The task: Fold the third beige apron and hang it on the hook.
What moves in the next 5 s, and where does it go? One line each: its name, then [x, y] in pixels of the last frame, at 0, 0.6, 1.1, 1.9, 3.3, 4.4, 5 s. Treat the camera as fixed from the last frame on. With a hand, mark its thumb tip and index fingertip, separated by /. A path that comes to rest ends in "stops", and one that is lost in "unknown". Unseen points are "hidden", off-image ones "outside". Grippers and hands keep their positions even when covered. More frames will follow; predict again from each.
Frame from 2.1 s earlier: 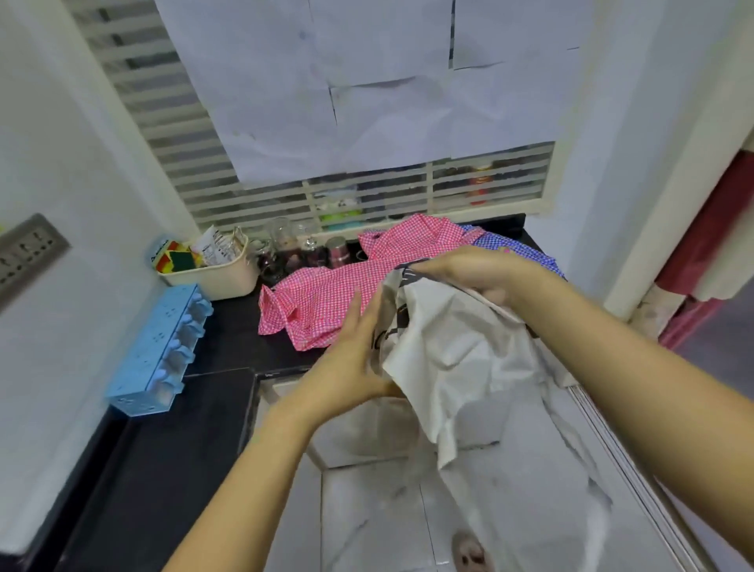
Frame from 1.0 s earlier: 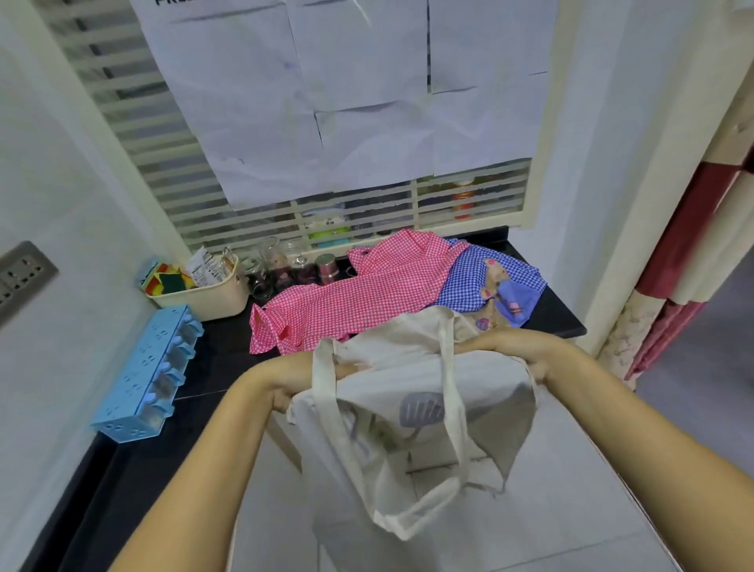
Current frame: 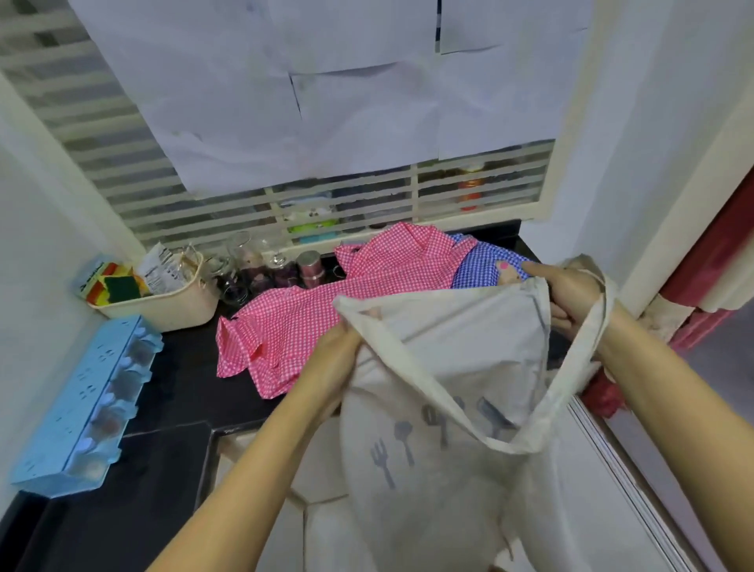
beige apron with utensil print: [442, 442] [423, 289] [421, 327] [450, 333] [444, 321] [418, 326] [414, 331]
left hand: [380, 310]/[395, 319] [368, 212]/[361, 224] [350, 237]/[368, 260] [409, 291]/[376, 269] [370, 311]/[376, 310] [305, 305]/[292, 292] [415, 374]/[391, 325]
right hand: [518, 261]/[550, 304] [465, 162]/[465, 164] [448, 212]/[454, 226] [516, 256]/[519, 247] [443, 325]/[435, 299] [429, 329]/[425, 289] [461, 423]/[455, 418]

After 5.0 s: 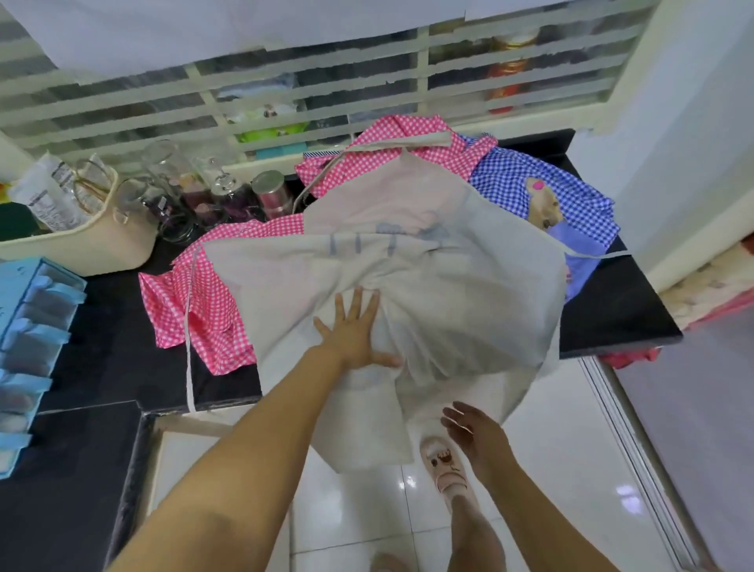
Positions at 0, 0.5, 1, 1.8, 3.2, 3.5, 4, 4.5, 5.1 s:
beige apron with utensil print: [406, 301] [387, 294] [385, 336] [472, 465] [428, 331] [409, 322] [403, 313] [393, 311] [364, 335]
left hand: [402, 362]/[375, 290] [378, 331]/[358, 267] [363, 475]/[371, 495] [272, 563]/[271, 521] [286, 268]/[278, 283] [356, 303]/[319, 260] [350, 312]/[306, 260] [338, 299]/[305, 262] [267, 394]/[272, 413]
right hand: [458, 420]/[451, 411] [456, 414]/[452, 415] [472, 455]/[461, 452] outside/[703, 533] [557, 209]/[542, 205] [450, 213]/[444, 198] [373, 238]/[394, 226] [326, 250]/[307, 257] [281, 302]/[284, 292]

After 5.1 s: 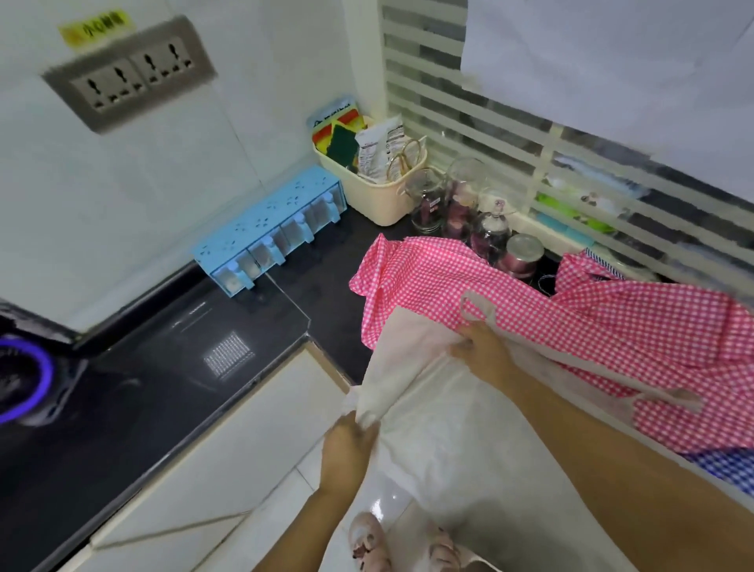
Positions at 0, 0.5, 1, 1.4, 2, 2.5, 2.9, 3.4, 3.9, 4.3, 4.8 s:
beige apron with utensil print: [483, 454] [507, 439] [515, 442] [505, 440] [515, 435] [522, 444] [525, 452] [542, 464] [543, 473] [544, 468] [541, 474]
left hand: [377, 417]/[368, 434] [344, 431]/[351, 414] [348, 403]/[359, 391] [339, 366]/[315, 400] [355, 402]/[350, 402] [363, 395]/[351, 390] [364, 407]/[358, 400] [436, 338]/[436, 298] [511, 398]/[516, 349] [542, 398]/[534, 357] [531, 357]/[528, 349]
right hand: [445, 352]/[454, 344] [494, 317]/[489, 322] [499, 317]/[490, 322] [504, 318]/[496, 327] [489, 344]/[497, 300] [501, 371]/[503, 326] [533, 409]/[532, 367] [581, 398]/[593, 383] [591, 414]/[595, 411] [608, 407]/[612, 406] [651, 445]/[664, 452]

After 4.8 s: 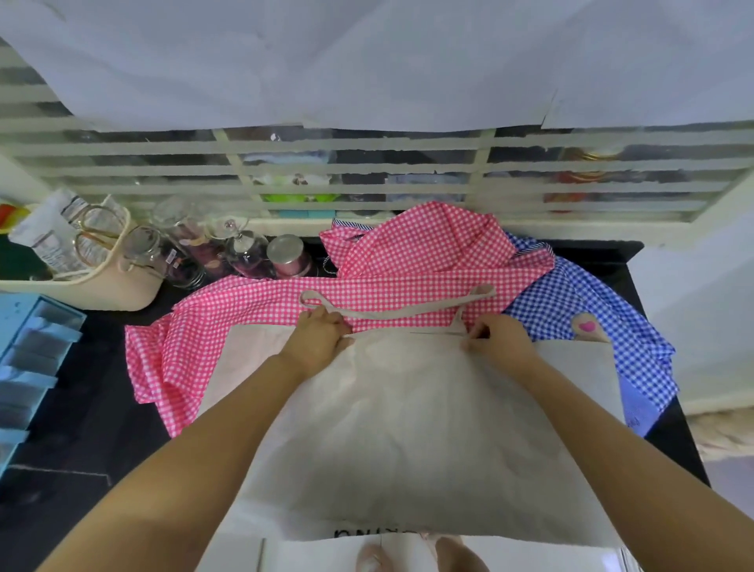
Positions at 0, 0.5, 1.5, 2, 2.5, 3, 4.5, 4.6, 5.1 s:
beige apron with utensil print: [412, 430] [393, 369] [396, 366] [407, 381] [399, 388] [404, 384] [398, 403] [391, 400] [401, 406]
left hand: [350, 338]/[347, 332] [308, 254]/[310, 246] [438, 422]/[416, 374] [426, 479]/[418, 406] [390, 486]/[406, 435] [418, 458]/[389, 403] [316, 404]/[321, 384] [249, 423]/[250, 405] [170, 480]/[187, 511]
right hand: [463, 343]/[471, 343] [451, 243]/[452, 238] [606, 406]/[615, 433] [606, 437]/[632, 444] [588, 411]/[612, 445] [610, 323]/[607, 316] [480, 402]/[473, 389] [454, 399]/[447, 385] [306, 518]/[281, 455]

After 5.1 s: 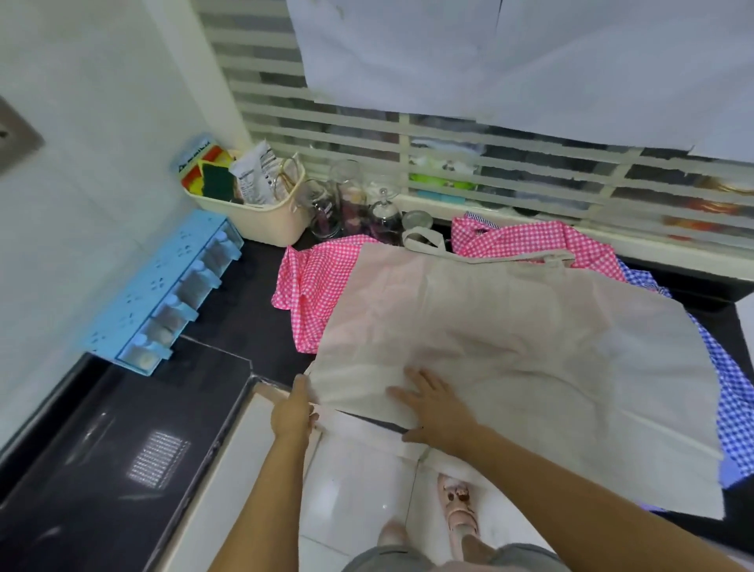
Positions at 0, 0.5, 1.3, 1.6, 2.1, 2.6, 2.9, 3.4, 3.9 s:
beige apron with utensil print: [501, 366] [502, 364] [503, 361] [496, 357] [484, 357] [491, 362] [471, 354] [432, 323] [403, 342]
left hand: [303, 374]/[310, 402] [290, 375]/[300, 394] [394, 284]/[404, 294] [454, 376]/[452, 352] [518, 406]/[527, 369] [509, 409]/[525, 378] [502, 353]/[518, 350] [379, 323]/[376, 317] [325, 350]/[319, 348]
right hand: [403, 434]/[388, 381] [408, 428]/[390, 382] [435, 355]/[431, 357] [532, 365]/[536, 354] [692, 490]/[723, 505] [679, 467]/[683, 468] [656, 371]/[664, 357] [369, 362]/[360, 335] [439, 467]/[430, 397]

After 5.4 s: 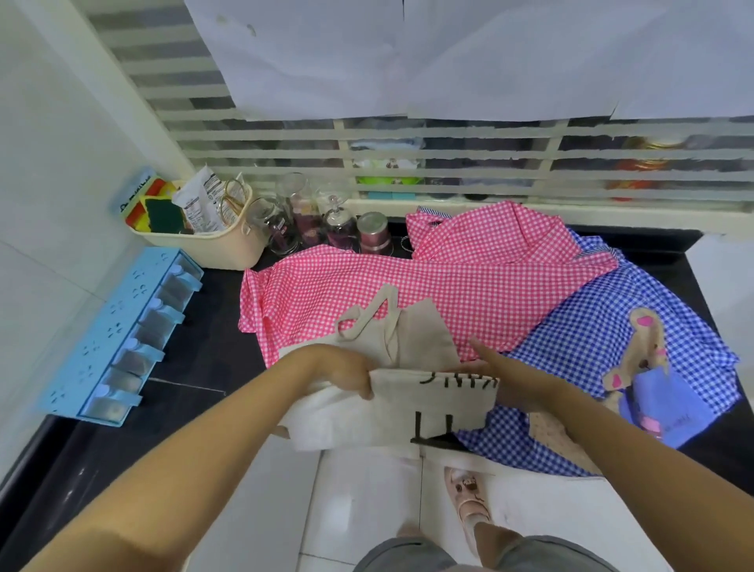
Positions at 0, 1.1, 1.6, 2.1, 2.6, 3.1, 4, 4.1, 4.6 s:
beige apron with utensil print: [389, 389] [391, 376] [372, 371] [375, 363] [383, 369] [384, 375] [419, 383] [421, 379] [401, 339]
left hand: [369, 393]/[372, 383] [403, 272]/[395, 287] [323, 217]/[325, 221] [393, 366]/[381, 344] [390, 391]/[360, 349] [405, 407]/[375, 349] [386, 444]/[432, 415] [386, 441]/[427, 410] [377, 343]/[376, 345]
right hand: [470, 343]/[441, 371] [426, 361]/[428, 354] [431, 356]/[433, 353] [437, 329]/[436, 320] [448, 369]/[449, 368] [428, 327]/[424, 323] [455, 399]/[432, 396] [443, 392]/[427, 387] [436, 323]/[430, 343]

